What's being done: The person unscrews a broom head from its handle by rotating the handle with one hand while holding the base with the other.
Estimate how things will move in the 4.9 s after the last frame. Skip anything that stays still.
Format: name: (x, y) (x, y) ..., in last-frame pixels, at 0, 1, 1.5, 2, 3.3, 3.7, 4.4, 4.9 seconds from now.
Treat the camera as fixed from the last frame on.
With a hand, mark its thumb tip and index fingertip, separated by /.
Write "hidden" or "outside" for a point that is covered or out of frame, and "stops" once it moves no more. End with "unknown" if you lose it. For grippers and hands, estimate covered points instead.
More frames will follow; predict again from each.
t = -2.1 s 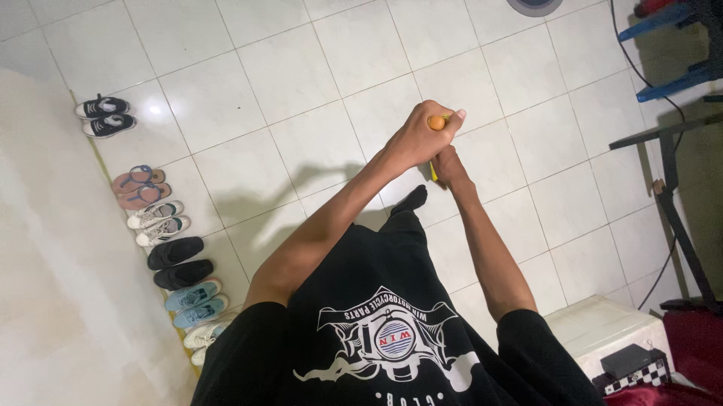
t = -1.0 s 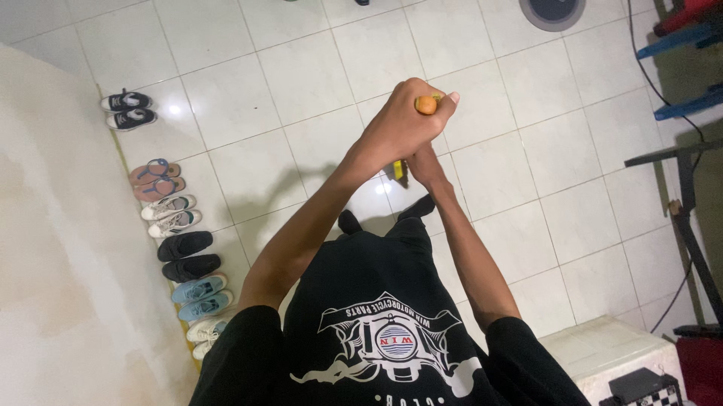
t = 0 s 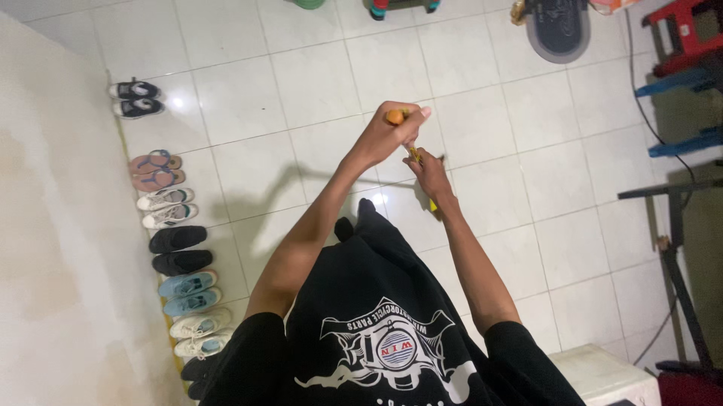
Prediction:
broom with yellow head and orange-tipped handle: (415, 155) (388, 114) (372, 100) (389, 97) (361, 102) (345, 102) (371, 93) (362, 91)
left hand: (427, 111)/(404, 136) (403, 48)/(372, 81) (392, 26)/(358, 65) (381, 14)/(351, 63) (347, 47)/(341, 80) (334, 36)/(323, 73) (354, 82)/(357, 107) (347, 79)/(346, 100)
right hand: (406, 162)/(413, 161) (382, 129)/(380, 114) (363, 112)/(360, 99) (380, 113)/(388, 111) (354, 116)/(351, 115) (341, 113)/(340, 116) (368, 107)/(364, 97) (358, 112)/(360, 110)

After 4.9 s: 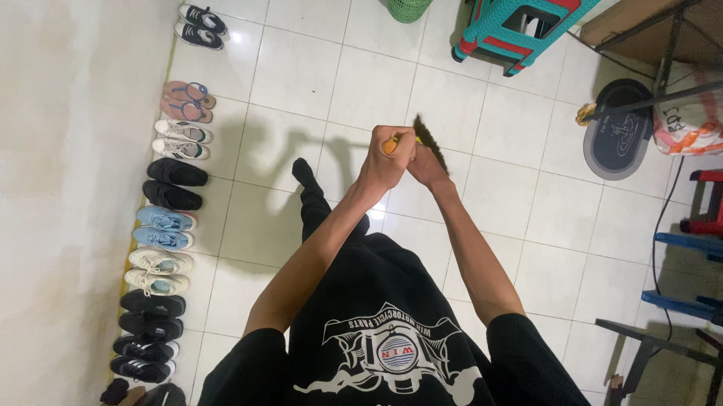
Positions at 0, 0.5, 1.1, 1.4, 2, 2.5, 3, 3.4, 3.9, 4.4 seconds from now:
broom with yellow head and orange-tipped handle: (415, 144) (402, 142) (432, 155) (434, 150) (405, 110) (366, 83) (331, 59) (310, 37) (341, 65) (348, 82)
left hand: (407, 139)/(397, 157) (419, 126)/(401, 140) (436, 128)/(434, 142) (450, 119)/(432, 132) (408, 64)/(384, 69) (365, 23)/(338, 34) outside outside outside (335, 22)/(314, 21)
right hand: (400, 154)/(403, 152) (386, 153)/(387, 152) (422, 160)/(428, 156) (423, 156)/(426, 154) (397, 124)/(398, 124) (367, 94)/(369, 95) (335, 66)/(342, 63) (325, 58)/(332, 58) (350, 90)/(359, 92) (352, 102)/(360, 101)

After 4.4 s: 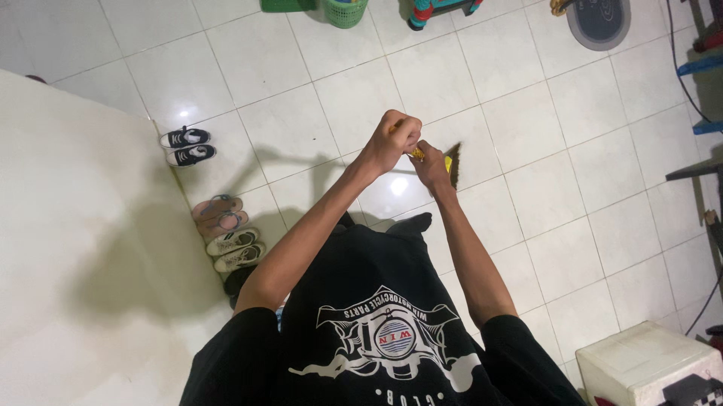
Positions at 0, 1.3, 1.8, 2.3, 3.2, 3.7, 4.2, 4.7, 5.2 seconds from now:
broom with yellow head and orange-tipped handle: (419, 153) (340, 151) (330, 148) (364, 153) (322, 124) (298, 103) (293, 88) (311, 92) (266, 71)
left hand: (414, 129)/(394, 139) (323, 126)/(308, 148) (282, 117)/(268, 144) (345, 131)/(331, 151) (291, 68)/(281, 97) (275, 30)/(263, 59) outside/(267, 30) (293, 12)/(270, 30) (239, 0)/(212, 14)
right hand: (410, 157)/(416, 151) (338, 150)/(338, 143) (336, 148)/(342, 146) (363, 155)/(370, 150) (328, 129)/(334, 125) (304, 107)/(310, 111) (295, 97)/(303, 83) (320, 100)/(325, 113) (282, 87)/(288, 80)

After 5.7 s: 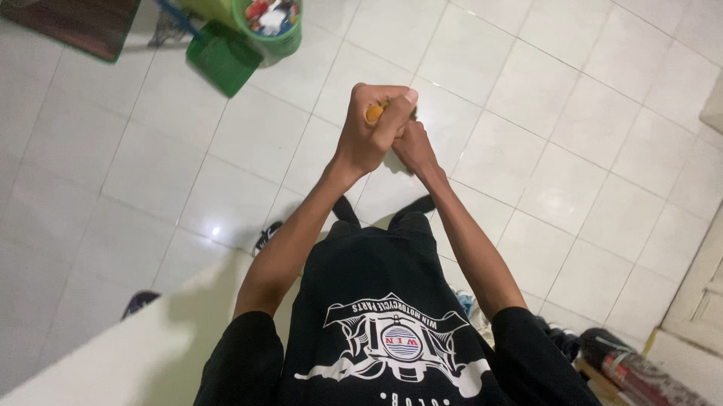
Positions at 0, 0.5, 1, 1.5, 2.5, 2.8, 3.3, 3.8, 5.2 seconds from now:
broom with yellow head and orange-tipped handle: (399, 126) (504, 165) (599, 202) (656, 230) outside outside outside outside outside
left hand: (412, 98)/(388, 132) (534, 130)/(498, 151) (657, 182)/(616, 195) outside/(694, 229) outside outside outside outside outside
right hand: (388, 133)/(391, 138) (480, 165)/(486, 168) (561, 197)/(566, 198) (610, 220)/(613, 216) (683, 231)/(693, 230) (702, 245)/(711, 241) outside outside outside

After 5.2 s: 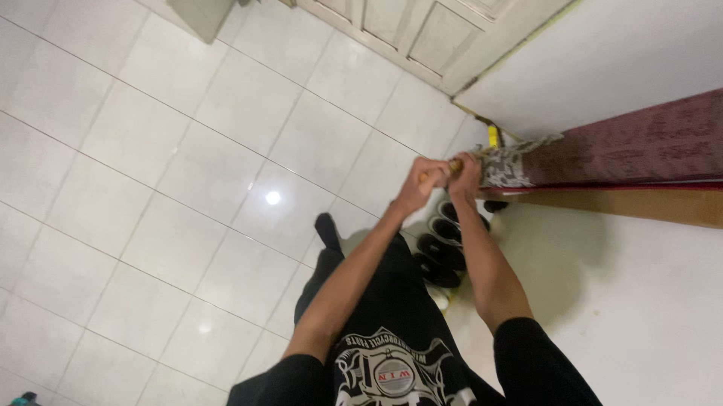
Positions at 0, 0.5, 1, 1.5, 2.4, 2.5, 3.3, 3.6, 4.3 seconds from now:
broom with yellow head and orange-tipped handle: (455, 166) (496, 134) (489, 116) (473, 113) (449, 119) (444, 121) (396, 157) (373, 183) (366, 193)
left hand: (443, 171)/(439, 185) (511, 123)/(490, 135) (518, 107)/(494, 122) (500, 100)/(474, 116) (454, 100)/(436, 126) (444, 105)/(434, 128) (375, 149)/(368, 174) (342, 179)/(339, 206) (336, 211)/(345, 231)
right hand: (454, 167)/(456, 159) (478, 137)/(479, 136) (460, 124)/(460, 125) (445, 123)/(447, 127) (431, 117)/(439, 118) (428, 121)/(436, 120) (382, 154)/(385, 154) (358, 175)/(365, 177) (361, 181)/(360, 180)

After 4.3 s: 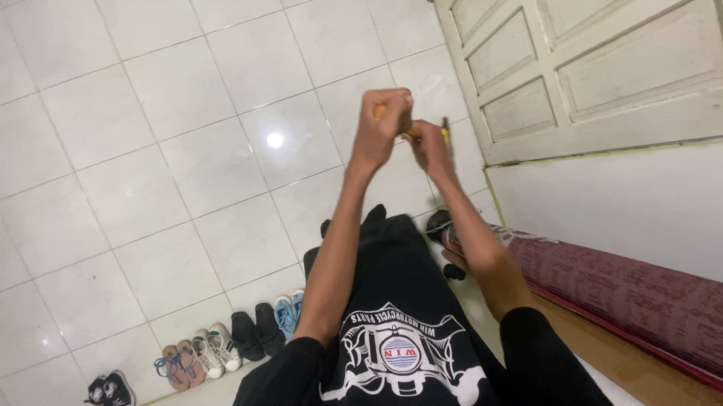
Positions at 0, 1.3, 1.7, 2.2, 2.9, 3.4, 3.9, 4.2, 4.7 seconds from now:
broom with yellow head and orange-tipped handle: (413, 132) (455, 116) (439, 137) (441, 152) (407, 165) (382, 164) (364, 161) (371, 146) (441, 91)
left hand: (405, 100)/(395, 124) (472, 78)/(458, 106) (459, 89)/(444, 120) (442, 126)/(424, 149) (402, 156)/(383, 172) (372, 159)/(353, 175) (376, 127)/(351, 150) (401, 116)/(374, 142) (456, 67)/(437, 97)
right hand: (404, 135)/(404, 133) (430, 119)/(439, 126) (414, 125)/(409, 126) (422, 151)/(432, 160) (397, 164)/(399, 162) (378, 163)/(377, 167) (359, 145)/(354, 135) (361, 136)/(356, 126) (423, 98)/(425, 101)

